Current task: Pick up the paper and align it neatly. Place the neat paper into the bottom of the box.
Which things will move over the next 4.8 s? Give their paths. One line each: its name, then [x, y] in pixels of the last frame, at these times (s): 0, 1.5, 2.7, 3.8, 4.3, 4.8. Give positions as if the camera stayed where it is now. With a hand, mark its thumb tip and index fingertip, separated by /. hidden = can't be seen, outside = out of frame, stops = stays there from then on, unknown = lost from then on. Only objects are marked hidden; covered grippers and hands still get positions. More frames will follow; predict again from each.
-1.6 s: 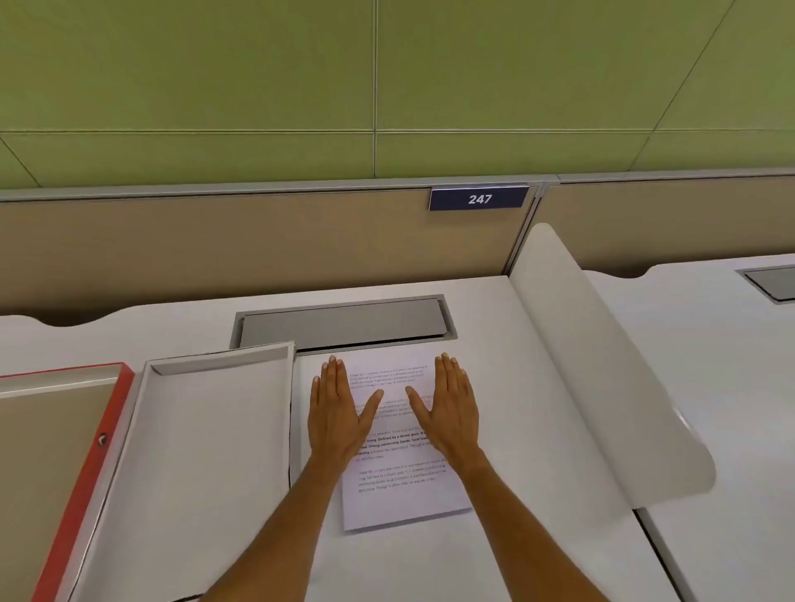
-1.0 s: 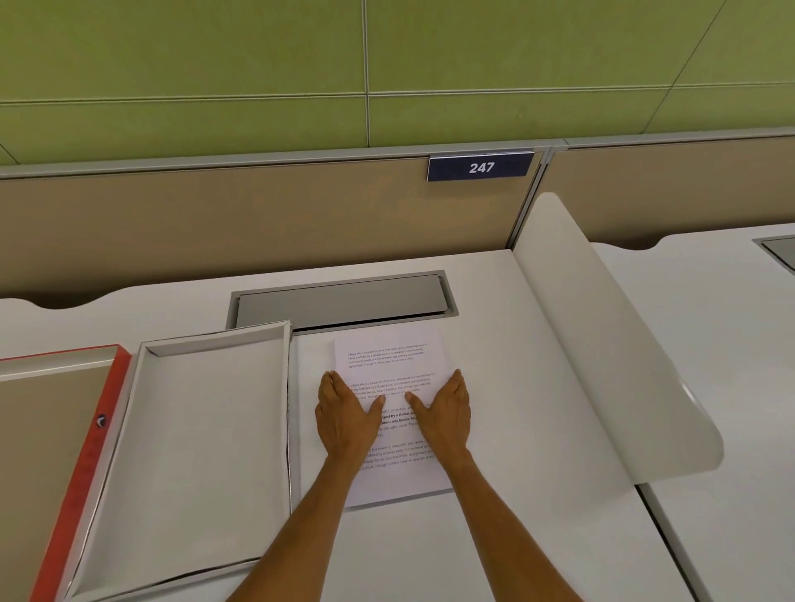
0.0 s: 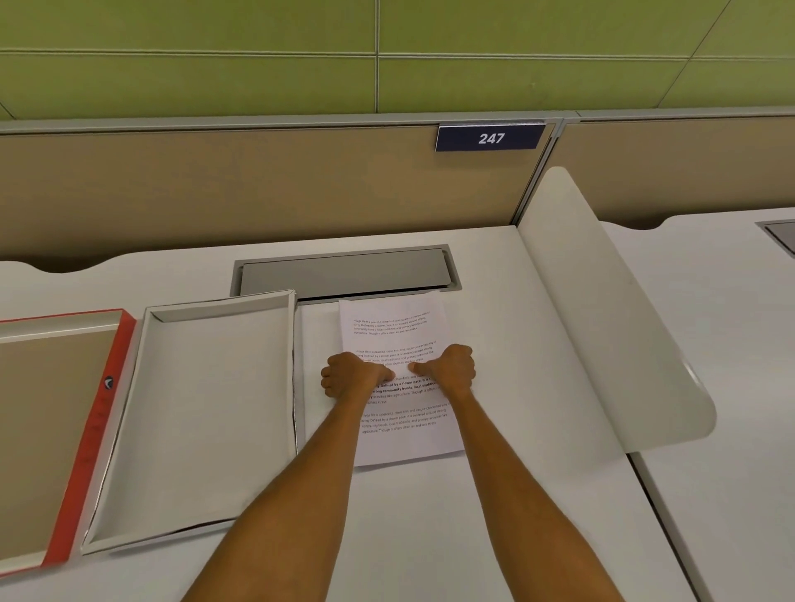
stack of printed white paper: [400, 375] [427, 341] [421, 341] [283, 391] [194, 401] [201, 403]
left hand: [395, 372]/[353, 370] [405, 350]/[373, 339] [402, 346]/[373, 332] [264, 374]/[246, 374] [177, 390]/[162, 385] [185, 397]/[172, 391]
right hand: [408, 364]/[447, 357] [439, 347]/[478, 330] [440, 339]/[476, 322] [307, 369]/[346, 359] [220, 381]/[264, 369] [227, 384]/[264, 372]

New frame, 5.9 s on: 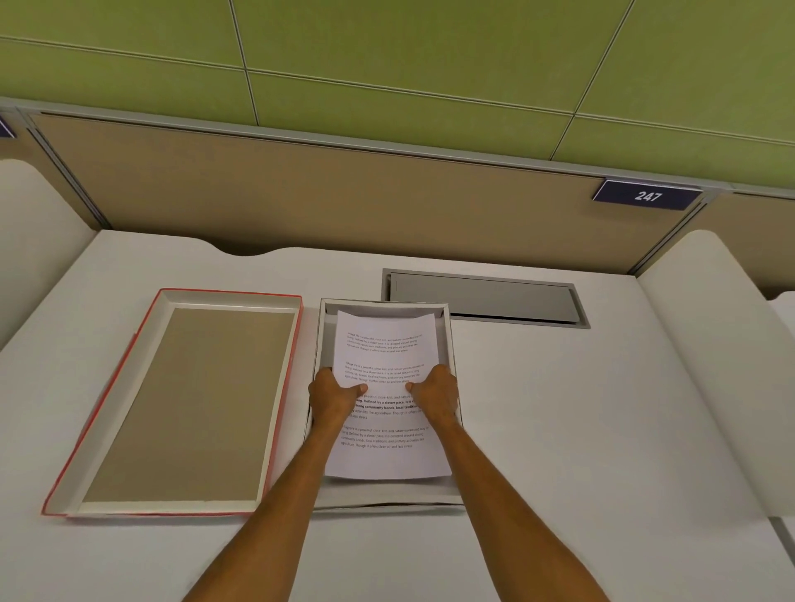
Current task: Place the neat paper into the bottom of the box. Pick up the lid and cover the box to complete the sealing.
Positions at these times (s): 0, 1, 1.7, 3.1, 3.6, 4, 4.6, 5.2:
red-edged cardboard box lid: [197, 395] [197, 395] [197, 395] [197, 395] [197, 395] [207, 396] [192, 385] [256, 361]
left hand: [366, 387]/[345, 380] [366, 397]/[341, 389] [392, 462]/[389, 466] [389, 442]/[388, 443] [188, 382]/[163, 384] [118, 426]/[90, 427] [84, 383]/[59, 372] [189, 327]/[186, 333]
right hand: [405, 384]/[425, 377] [409, 391]/[431, 383] [392, 346]/[403, 320] [376, 343]/[385, 320] [314, 364]/[332, 329] [255, 422]/[272, 409] [244, 396]/[268, 392] [238, 318]/[248, 312]

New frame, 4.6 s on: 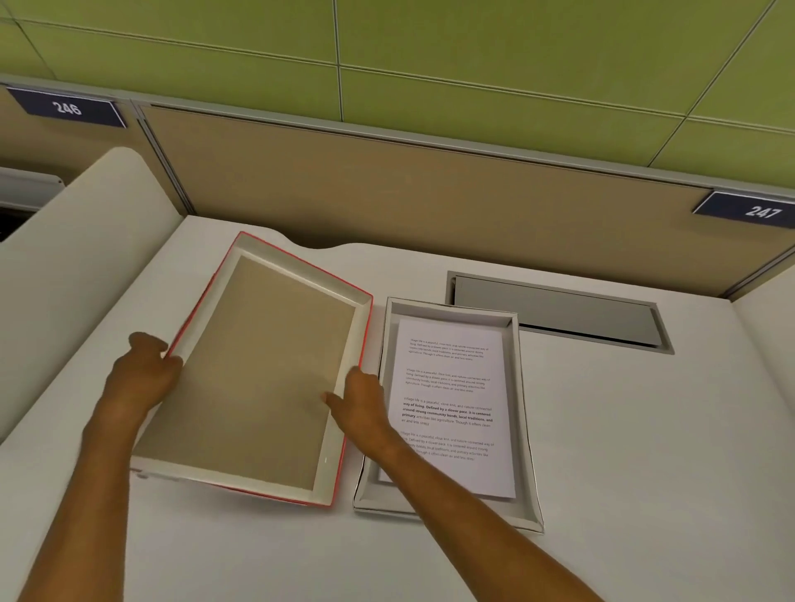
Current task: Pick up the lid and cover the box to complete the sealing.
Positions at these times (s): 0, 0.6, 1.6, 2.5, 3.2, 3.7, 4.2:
red-edged cardboard box lid: [261, 370] [333, 362] [454, 399] [449, 406] stops
left hand: [179, 361]/[158, 348] [287, 320]/[277, 324] [387, 375]/[373, 355] [390, 387]/[365, 362] [437, 392]/[410, 358] [433, 394]/[409, 359] [452, 386]/[422, 352]
right hand: [317, 389]/[338, 387] [329, 314]/[335, 309] [550, 394]/[532, 417] [532, 396]/[540, 387] [484, 397]/[507, 364] [480, 398]/[507, 365] [497, 397]/[518, 364]

